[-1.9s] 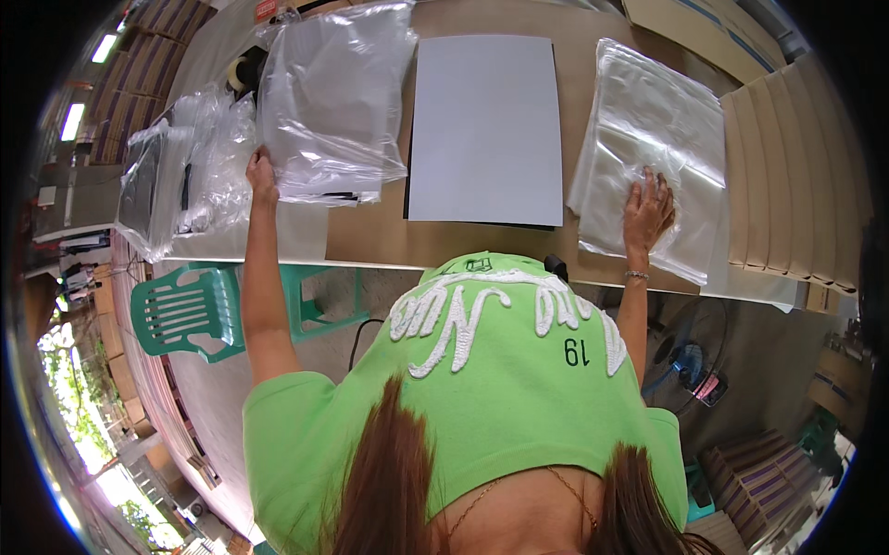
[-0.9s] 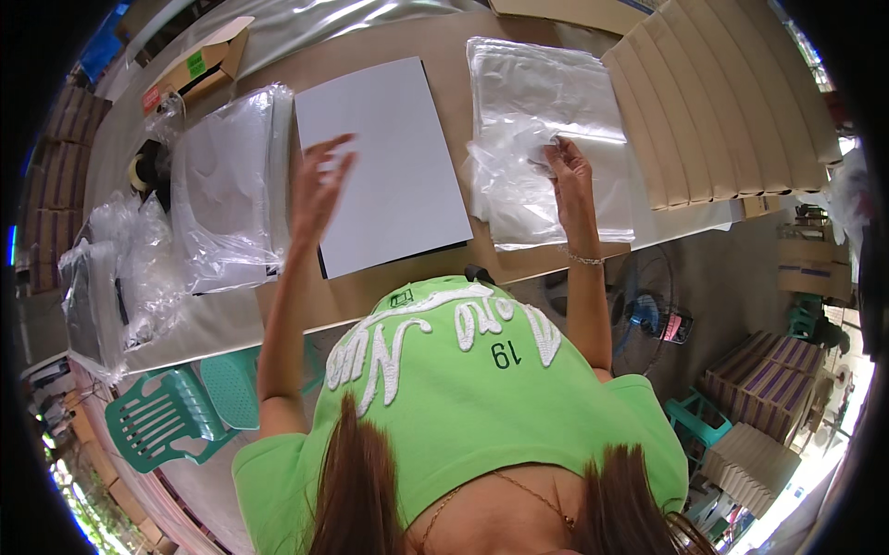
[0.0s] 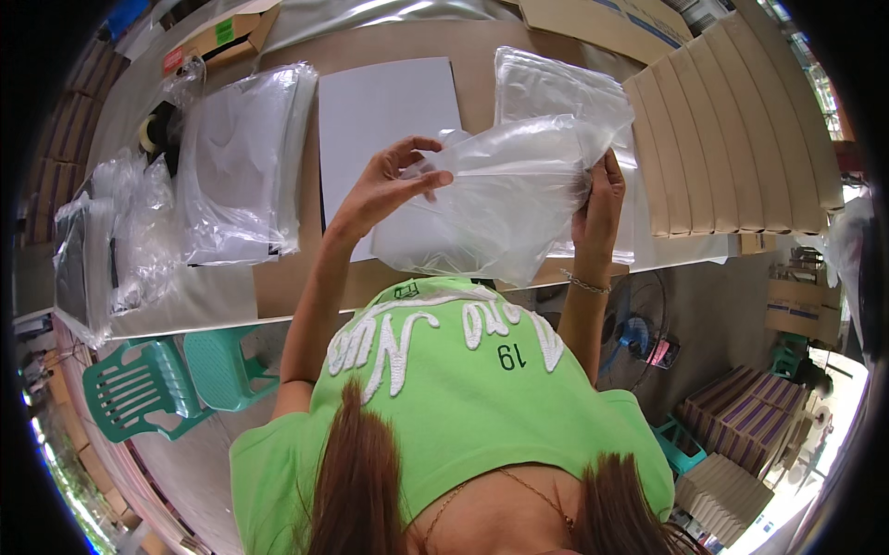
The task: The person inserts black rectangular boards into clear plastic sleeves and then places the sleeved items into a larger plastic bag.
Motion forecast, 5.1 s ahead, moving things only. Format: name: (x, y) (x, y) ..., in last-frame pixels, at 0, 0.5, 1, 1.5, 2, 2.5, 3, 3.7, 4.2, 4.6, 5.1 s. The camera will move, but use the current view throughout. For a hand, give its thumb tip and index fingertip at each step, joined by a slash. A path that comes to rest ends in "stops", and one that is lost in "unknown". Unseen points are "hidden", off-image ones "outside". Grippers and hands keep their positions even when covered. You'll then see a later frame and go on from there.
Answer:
clear plastic sleeve: (500, 194) (510, 196) (534, 186) (549, 213) (547, 200) (481, 206) (465, 213) (469, 220) (474, 231) (470, 212) (475, 183)
left hand: (451, 181)/(448, 163) (416, 204)/(418, 196) (453, 201)/(460, 197) (443, 184)/(456, 194) (434, 173)/(447, 178) (466, 202)/(470, 203) (434, 165)/(454, 177) (437, 167)/(453, 173) (467, 190)/(469, 187) (448, 171)/(453, 173) (466, 178)/(455, 125)
right hand: (593, 155)/(588, 137) (633, 163)/(627, 160) (661, 190)/(649, 181) (672, 205)/(659, 193) (666, 206)/(664, 199) (483, 202)/(473, 158) (489, 184)/(499, 123) (492, 190)/(493, 134) (480, 195)/(470, 161) (507, 184)/(511, 170) (516, 126)/(516, 118)

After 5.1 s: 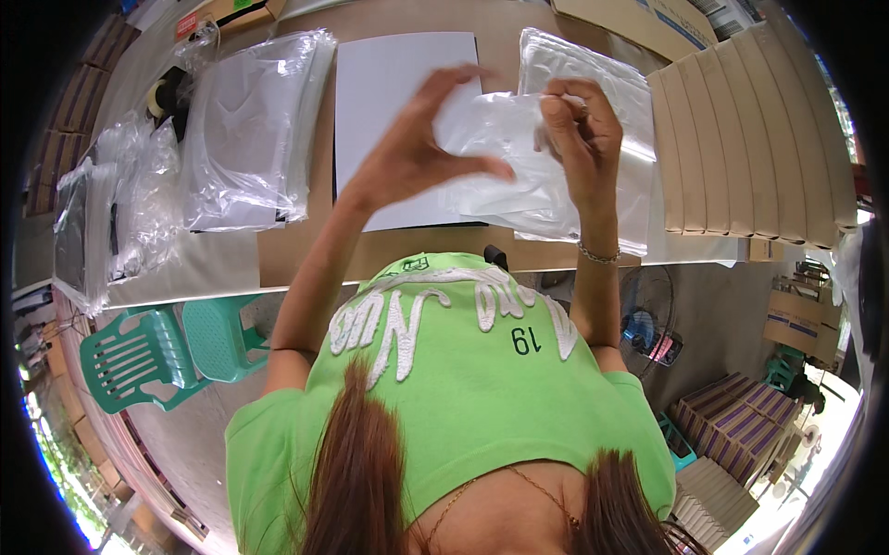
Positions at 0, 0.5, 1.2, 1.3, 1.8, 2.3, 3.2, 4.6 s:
clear plastic sleeve: (503, 155) (524, 181) (447, 146) (469, 145) (447, 196) (426, 243) (410, 196) (502, 279)
rectangular board, white on one side and black on the other: (397, 117) (397, 117) (397, 117) (397, 117) (397, 117) (397, 117) (395, 140) (501, 305)
left hand: (494, 149)/(485, 95) (409, 86)/(451, 96) (315, 94)/(355, 88) (322, 113)/(363, 120) (309, 236)/(345, 212) (333, 263)/(336, 231) (265, 204)/(269, 174) (227, 335)/(251, 224)
right hand: (550, 101)/(549, 94) (633, 175)/(607, 159) (562, 187)/(527, 159) (612, 175)/(585, 140) (630, 188)/(571, 152) (523, 232)/(520, 217) (616, 188)/(608, 143) (669, 263)/(638, 206)

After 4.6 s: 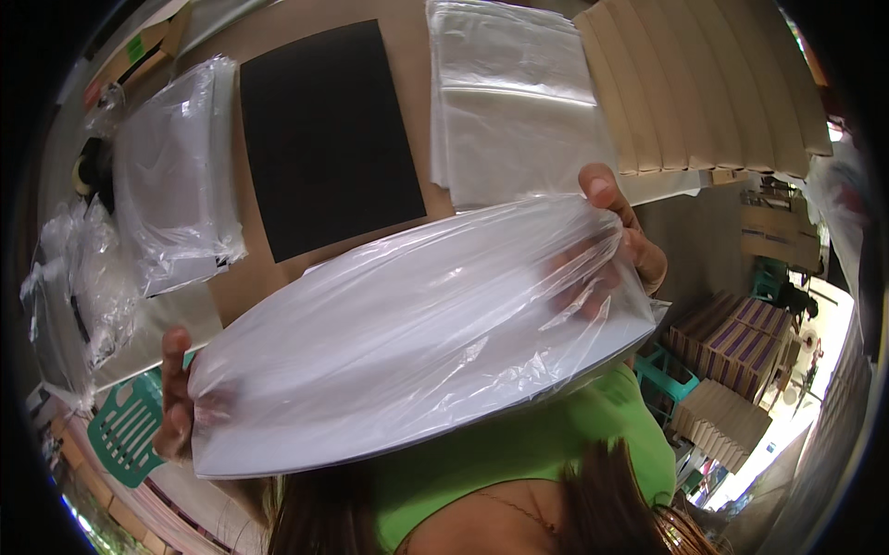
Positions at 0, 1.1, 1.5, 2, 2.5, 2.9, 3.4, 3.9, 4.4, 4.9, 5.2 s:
clear plastic sleeve: (417, 326) (427, 360) (425, 354) (425, 351) (421, 345) (422, 347) (421, 316) (413, 309) (141, 188) (162, 194) (165, 189)
rectangular board, white on one side and black on the other: (424, 354) (425, 361) (425, 355) (423, 352) (420, 346) (420, 348) (419, 318) (412, 310) (144, 190) (159, 201) (160, 196)
left hand: (196, 438)/(173, 327) (274, 294)/(268, 263) (285, 277)/(276, 253) (304, 283)/(296, 265) (294, 276)/(296, 259) (291, 274)/(298, 264) (297, 281)/(294, 270) (311, 280)/(316, 261) (137, 277)/(128, 264) (135, 268)/(128, 261) (132, 268)/(118, 259)
right hand: (620, 242)/(571, 181) (474, 204)/(466, 183) (466, 208)/(461, 183) (469, 215)/(464, 184) (471, 224)/(462, 190) (468, 219)/(459, 199) (459, 215)/(455, 200) (444, 225)/(440, 215) (440, 207)/(437, 207) (440, 206)/(439, 205) (480, 138)/(484, 133)

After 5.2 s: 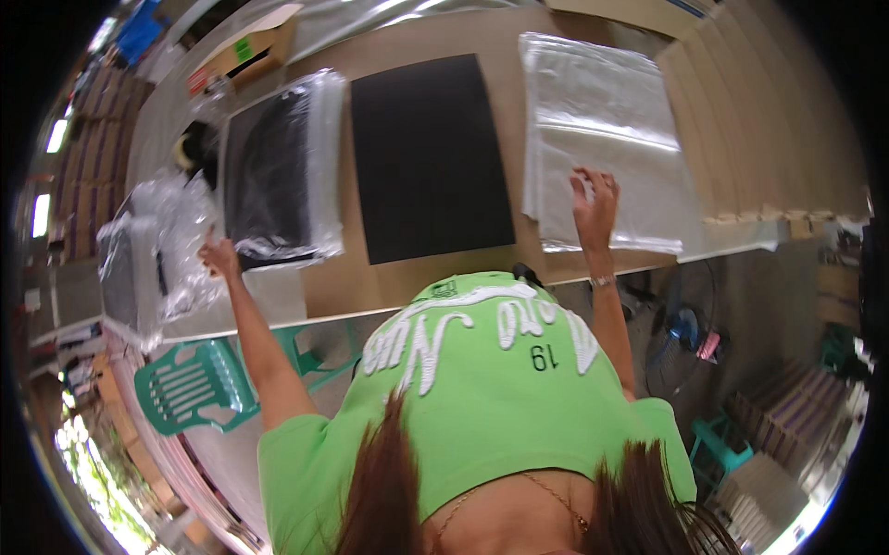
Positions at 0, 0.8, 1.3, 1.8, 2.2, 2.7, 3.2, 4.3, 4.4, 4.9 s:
left hand: (230, 232)/(217, 220) (402, 139)/(398, 124) (430, 156)/(430, 142) (574, 177)/(563, 175) (570, 170)/(557, 177) (591, 131)/(581, 124) (582, 126)/(574, 128) (613, 68)/(614, 76) (599, 69)/(599, 76) (585, 63)/(583, 77)
right hand: (577, 179)/(580, 175) (585, 154)/(587, 160) (573, 167)/(579, 169) (582, 149)/(581, 155) (608, 130)/(609, 139) (610, 108)/(608, 117) (644, 63)/(639, 72) (668, 41)/(665, 46) (668, 42)/(665, 48) (620, 62)/(618, 57)

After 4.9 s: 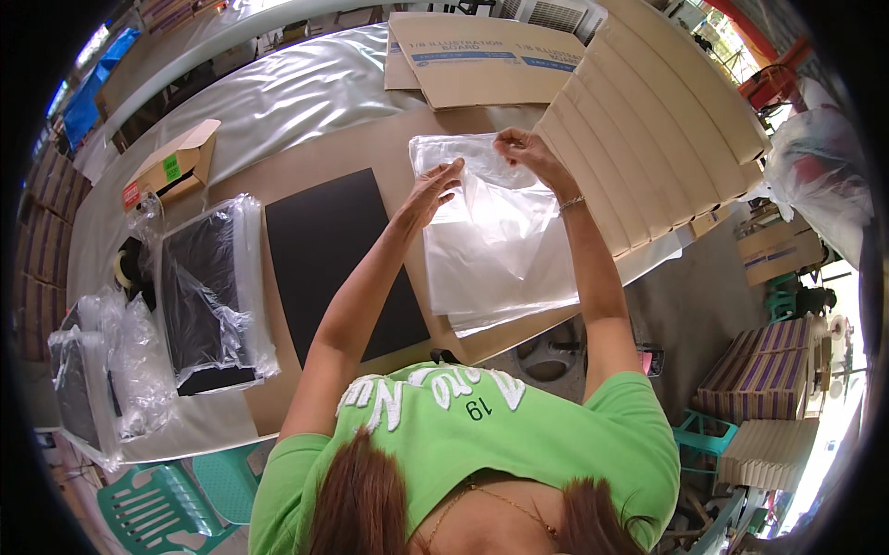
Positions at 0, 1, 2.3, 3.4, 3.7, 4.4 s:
clear plastic sleeve: (497, 226) (482, 154) (426, 232) (329, 294) (349, 286) (352, 280)
clear plastic sleeve: hidden (630, 180) (473, 271) stops
left hand: (459, 161)/(460, 172) (391, 153)/(396, 156) (401, 235)/(399, 225) (223, 286)/(225, 278) (312, 297)/(326, 291) (306, 252)/(309, 245)
right hand: (489, 150)/(488, 145) (744, 222)/(745, 224) (454, 178)/(451, 169) (353, 234)/(352, 235) (382, 206)/(383, 215) (391, 216)/(398, 222)

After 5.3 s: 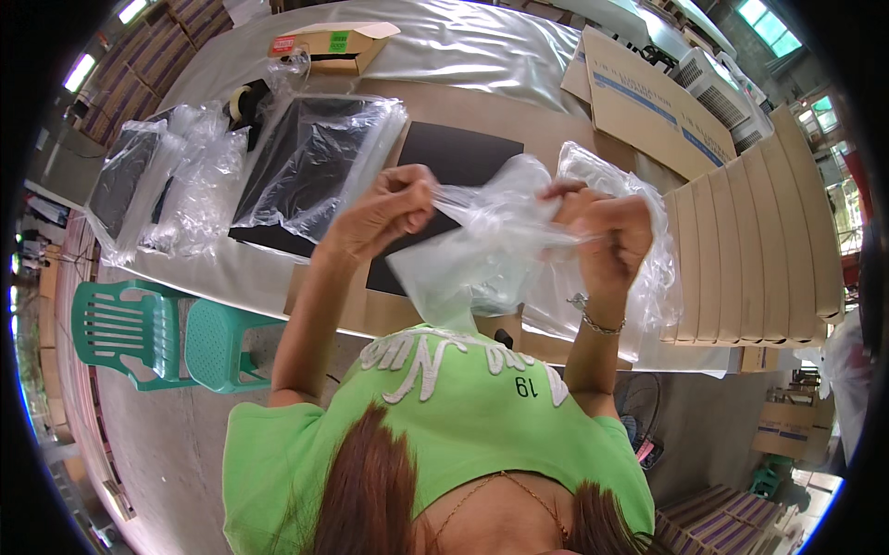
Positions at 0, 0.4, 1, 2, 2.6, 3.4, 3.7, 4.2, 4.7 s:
black rectangular board: (442, 215) (442, 215) (442, 215) (442, 215) (442, 215) (457, 238) (441, 326) (449, 380) (447, 407)
clear plastic sleeve: (486, 243) (483, 256) (554, 280) (452, 273) (441, 315) (444, 297) (431, 378) (446, 363) (446, 406)
left hand: (424, 191)/(426, 193) (484, 246)/(489, 226) (425, 243)/(471, 269) (370, 267)/(374, 250) (359, 321)/(367, 272) (309, 265)/(302, 229) (294, 343)/(268, 278) (303, 328)/(335, 292) (357, 306)/(362, 299)
right hand: (571, 232)/(573, 223) (526, 174)/(520, 172) (512, 269)/(494, 276) (542, 302)/(535, 289) (510, 328)/(508, 292) (641, 304)/(651, 274) (678, 361)/(688, 316) (648, 347)/(643, 332) (530, 327)/(524, 309)

